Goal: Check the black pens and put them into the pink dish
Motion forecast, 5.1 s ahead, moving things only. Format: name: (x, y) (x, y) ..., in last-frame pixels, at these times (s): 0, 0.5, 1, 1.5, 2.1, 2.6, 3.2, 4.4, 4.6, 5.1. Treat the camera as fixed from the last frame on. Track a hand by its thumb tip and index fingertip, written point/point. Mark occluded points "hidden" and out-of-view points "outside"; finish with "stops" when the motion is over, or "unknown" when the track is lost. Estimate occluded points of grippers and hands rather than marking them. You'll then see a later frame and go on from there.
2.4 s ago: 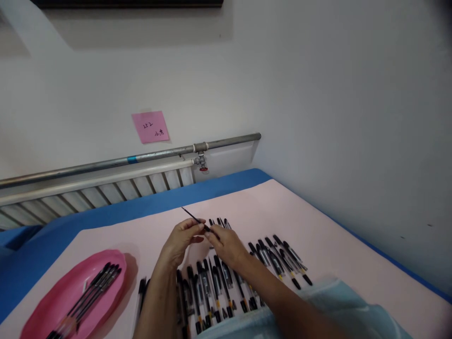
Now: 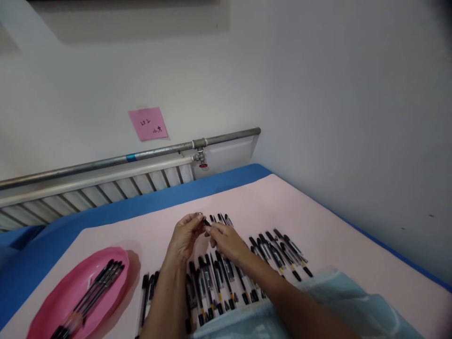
black pen: (209, 226) (211, 225) (208, 226) (208, 226) (211, 235) (210, 232) (207, 226) (209, 223) (207, 224) (211, 233)

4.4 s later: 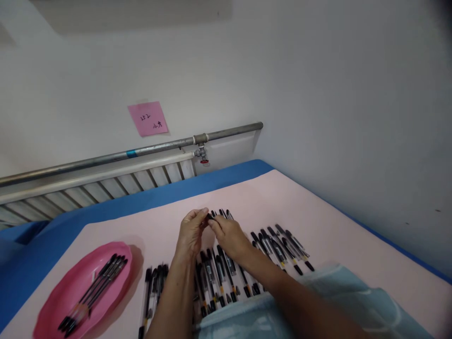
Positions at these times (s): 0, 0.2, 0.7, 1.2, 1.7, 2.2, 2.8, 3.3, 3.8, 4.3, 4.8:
black pen: (212, 218) (210, 219) (214, 228) (225, 209) (226, 209) (208, 222) (216, 222) (103, 243) (96, 288) (86, 303) (86, 303)
black pen: hidden hidden hidden hidden hidden hidden hidden hidden (228, 225) (221, 219) (206, 222)
clear and black pen cap: hidden hidden hidden (212, 223) (201, 224) (195, 209) (211, 216) (111, 229) hidden hidden hidden
left hand: (207, 209)/(205, 214) (207, 209)/(208, 210) (206, 209)/(203, 216) (206, 212)/(207, 210) (205, 225)/(203, 223) (199, 211)/(195, 208) (215, 220)/(211, 222) (129, 230)/(130, 218) (117, 268)/(110, 273) (181, 251)/(184, 240) (187, 244)/(188, 238)
right hand: (212, 220)/(212, 230) (210, 218)/(209, 229) (210, 219)/(208, 230) (221, 208)/(220, 217) (223, 207)/(222, 215) (210, 226)/(210, 236) (214, 227)/(208, 216) (210, 226)/(208, 217) (232, 221)/(228, 222) (218, 232)/(217, 232) (212, 231)/(209, 226)

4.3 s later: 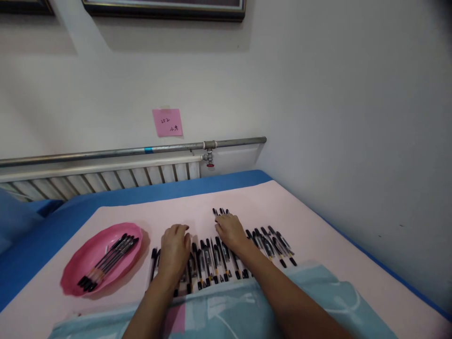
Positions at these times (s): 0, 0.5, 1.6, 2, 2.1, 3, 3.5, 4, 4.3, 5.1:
black pen: (222, 214) (209, 214) (180, 228) (187, 227) (190, 226) (193, 229) (187, 228) (189, 229) (189, 229) (196, 231)
thin ink refill: hidden hidden hidden (208, 199) (211, 199) (207, 203) (193, 215) (195, 216) (195, 216) (203, 219)
left hand: (186, 233)/(189, 226) (192, 228)/(193, 224) (181, 223)/(184, 226) (189, 227)/(192, 222) (191, 229)/(195, 223) (192, 232)/(198, 229) (187, 229)/(192, 227) (189, 230)/(193, 230) (189, 230)/(193, 231) (197, 233)/(200, 236)
right hand: (218, 224)/(217, 224) (213, 222)/(211, 219) (212, 213)/(208, 211) (214, 186)/(216, 180) (217, 186)/(220, 181) (214, 188)/(216, 182) (210, 200)/(206, 199) (227, 227)/(226, 229) (226, 227)/(224, 230) (206, 210)/(205, 209)

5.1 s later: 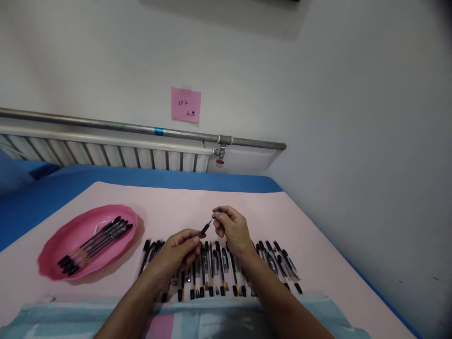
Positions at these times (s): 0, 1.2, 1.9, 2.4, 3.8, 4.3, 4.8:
clear and black pen cap: hidden hidden hidden hidden hidden (221, 220) (219, 207)
right hand: (216, 212)/(214, 211) (211, 216)/(210, 215) (206, 219)/(207, 223) (207, 218)/(203, 217) (207, 220)/(204, 219) (223, 223)/(221, 224) (217, 208)/(220, 203)

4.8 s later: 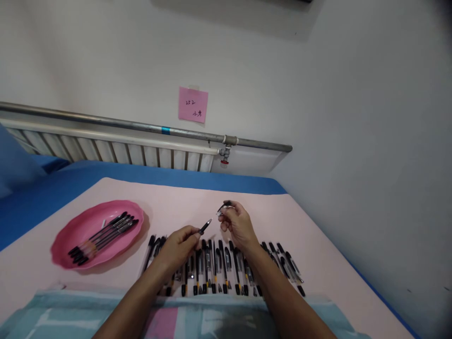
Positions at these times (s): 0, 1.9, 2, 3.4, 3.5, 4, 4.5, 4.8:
black pen: (201, 232) (115, 223) (115, 223) (107, 234) (107, 234) hidden hidden hidden
black pen: hidden (234, 223) (234, 223) (183, 239) (184, 239) (191, 233) (197, 233) (199, 233)
thin ink refill: hidden hidden hidden hidden (231, 220) (228, 215) (229, 208) (225, 209)
left hand: (202, 233)/(203, 240) (119, 222)/(115, 226) (121, 220)/(117, 225) (192, 226)/(190, 228) (193, 227)/(191, 229) (199, 231)/(198, 235) (202, 234)/(205, 233) (203, 236)/(206, 234)
right hand: (222, 207)/(224, 202) (244, 218)/(241, 218) (243, 220)/(240, 221) (228, 226)/(224, 222) (237, 225)/(232, 221) (232, 222)/(228, 216) (224, 209)/(225, 210) (221, 212)/(223, 213)

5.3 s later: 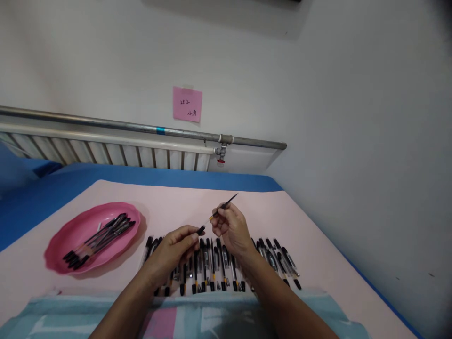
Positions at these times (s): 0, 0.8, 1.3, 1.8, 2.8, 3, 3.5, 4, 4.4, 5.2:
thin ink refill: (223, 207) (217, 210) (205, 214) (199, 223) hidden hidden hidden hidden hidden hidden
left hand: (199, 234)/(202, 235) (199, 234)/(200, 237) (195, 229)/(196, 234) (196, 229)/(198, 233) (199, 232)/(200, 239) (199, 233)/(200, 241) stops
right hand: (219, 210)/(220, 210) (211, 218)/(210, 218) (243, 210)/(240, 212) (240, 231)/(235, 231) (205, 226)/(204, 220) (203, 228)/(202, 224) (202, 226)/(202, 229) (204, 230)/(202, 230) (202, 232)/(202, 231) (201, 232)/(204, 237)

